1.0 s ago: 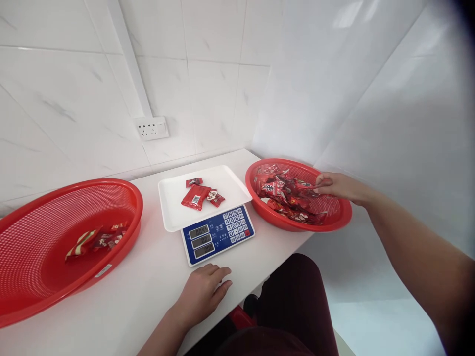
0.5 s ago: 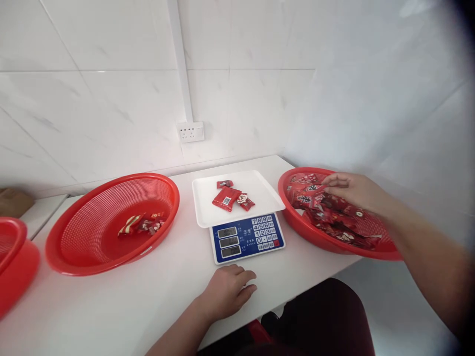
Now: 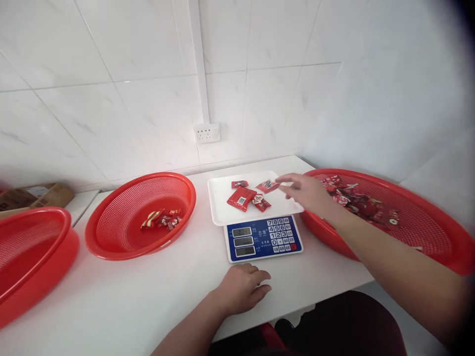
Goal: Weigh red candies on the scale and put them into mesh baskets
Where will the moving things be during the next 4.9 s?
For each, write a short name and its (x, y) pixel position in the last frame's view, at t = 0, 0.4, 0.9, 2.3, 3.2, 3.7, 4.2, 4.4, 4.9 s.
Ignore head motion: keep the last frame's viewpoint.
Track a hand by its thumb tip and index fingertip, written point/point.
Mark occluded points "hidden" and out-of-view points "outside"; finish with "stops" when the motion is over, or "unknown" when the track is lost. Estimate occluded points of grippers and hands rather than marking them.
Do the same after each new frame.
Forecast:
red packet with black character: (268, 185) (253, 211) stops
small red candy: hidden (303, 236) (268, 285) (226, 213) stops
left hand: (268, 289)/(271, 280) (273, 294)/(275, 283) (280, 296)/(282, 288) (251, 278)/(251, 279) (252, 285)/(253, 286) (251, 230)/(243, 210) (258, 201)/(245, 184) (255, 180)/(249, 175) (264, 184)/(259, 190)
right hand: (281, 188)/(277, 185) (283, 220)/(280, 218) (266, 288)/(256, 266) (278, 280)/(271, 270) (271, 283)/(263, 280) (272, 283)/(263, 281) stops

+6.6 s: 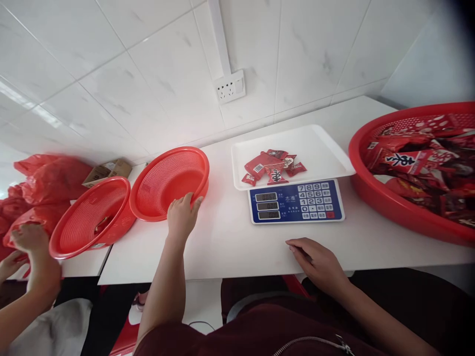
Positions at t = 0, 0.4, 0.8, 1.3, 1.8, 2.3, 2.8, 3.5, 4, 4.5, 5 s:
red mesh basket: (171, 184) (180, 182) (178, 183) (178, 183) (178, 183) (178, 183) (178, 183) (178, 183) (178, 183) (178, 183) (175, 180)
large red packet with QR code: (258, 166) (258, 166) (258, 166) (258, 166) (258, 166) (258, 166) (268, 163) (197, 187) (197, 187) hidden hidden
small dark red candy: (278, 154) (278, 154) (278, 154) (278, 154) (278, 154) (278, 154) (278, 154) (278, 154) (243, 149) (216, 145) hidden
small red candy with white label: (293, 166) (293, 166) (293, 166) (293, 166) (293, 166) (293, 166) (293, 166) (293, 166) (292, 162) (217, 151) hidden
red packet with black character: (276, 175) (276, 175) (276, 175) (276, 175) (276, 175) (276, 175) (276, 175) (276, 175) (282, 162) (210, 154) hidden
small red candy: (250, 179) (250, 179) (250, 179) (275, 214) (292, 249) (299, 247) (293, 246) (289, 246) (289, 245) (289, 247) (289, 250)
left hand: (200, 197)/(194, 195) (224, 195)/(219, 186) (250, 181)/(254, 175) (280, 218)/(277, 214) (306, 263)/(305, 254) (285, 207)/(282, 199) (283, 176)/(274, 158) (245, 155)/(236, 146) (302, 165)/(292, 157) (224, 148)/(223, 146) (197, 199)/(195, 190)
right hand: (294, 247)/(286, 245) (293, 247)/(285, 244) (294, 247)/(285, 244) (295, 248)/(287, 240) (299, 249)/(301, 262) (305, 241)/(301, 254) (302, 244)/(298, 255) (297, 245)/(294, 255) (296, 248)/(292, 256) (296, 248)/(293, 257) (293, 251)/(294, 260)

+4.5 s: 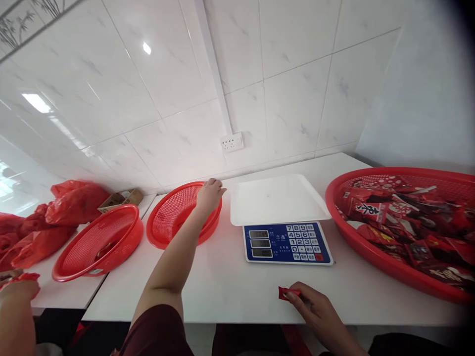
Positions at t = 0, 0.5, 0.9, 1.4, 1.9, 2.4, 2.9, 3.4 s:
red mesh basket: (180, 215) (182, 211) (171, 202) (174, 197) stops
small red candy: (286, 294) (283, 296) (283, 294) (415, 229) hidden hidden hidden hidden
red packet with black and white print: hidden hidden hidden hidden hidden (461, 218) (442, 206) (304, 199)
left hand: (224, 188)/(224, 186) (198, 230)/(198, 222) (169, 223)/(161, 215) (270, 253)/(275, 241) (290, 282)/(296, 285) (290, 280)/(296, 284) (290, 282)/(296, 287) (289, 284)/(296, 287)
right hand: (286, 290)/(286, 302) (283, 292)/(286, 305) (282, 291)/(285, 303) (423, 237)/(418, 220) (420, 234)/(427, 223) (428, 222)/(418, 207) (426, 201)/(427, 196) (295, 188)/(293, 185)

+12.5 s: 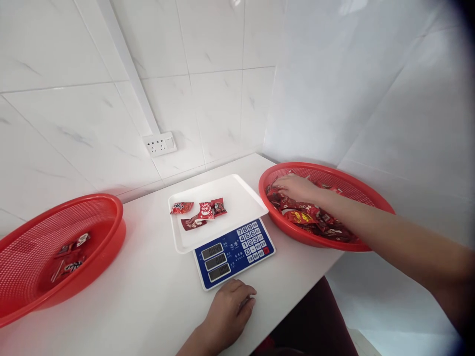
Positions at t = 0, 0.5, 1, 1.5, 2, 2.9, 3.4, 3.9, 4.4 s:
red packet with black and white print: (182, 208) (182, 208) (182, 208) (182, 208) (189, 210) (195, 208) stops
dark red long candy: (193, 222) (193, 222) (193, 222) (193, 222) (193, 222) (193, 224) (249, 286) (287, 243) hidden
large red packet: (275, 190) (276, 183) (226, 212) (219, 224) stops
left hand: (250, 300)/(258, 297) (251, 300)/(258, 296) (253, 306)/(258, 297) (215, 275)/(217, 261) (194, 209)/(191, 203) (188, 232)/(192, 229) (241, 284)/(243, 291) (277, 317)/(266, 286) (272, 313)/(269, 295)
right hand: (278, 192)/(275, 192) (275, 188)/(278, 189) (226, 210)/(219, 202) (266, 274)/(255, 267) (264, 294)/(257, 287) (264, 295)/(256, 291) (268, 296)/(252, 282) (295, 244)/(283, 249) (310, 237)/(287, 233)

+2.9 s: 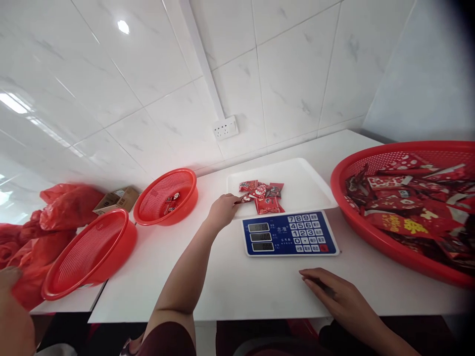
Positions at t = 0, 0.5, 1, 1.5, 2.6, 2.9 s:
dark red long candy: (244, 199) (287, 264) (351, 242) hidden hidden hidden
left hand: (238, 204)/(242, 203) (276, 256)/(278, 263) (310, 298)/(309, 273) (309, 297)/(312, 284) (306, 293)/(312, 284) (304, 293)/(311, 286)
right hand: (306, 281)/(298, 275) (307, 280)/(294, 265) (360, 245)/(343, 247) (393, 245)/(357, 232) unknown

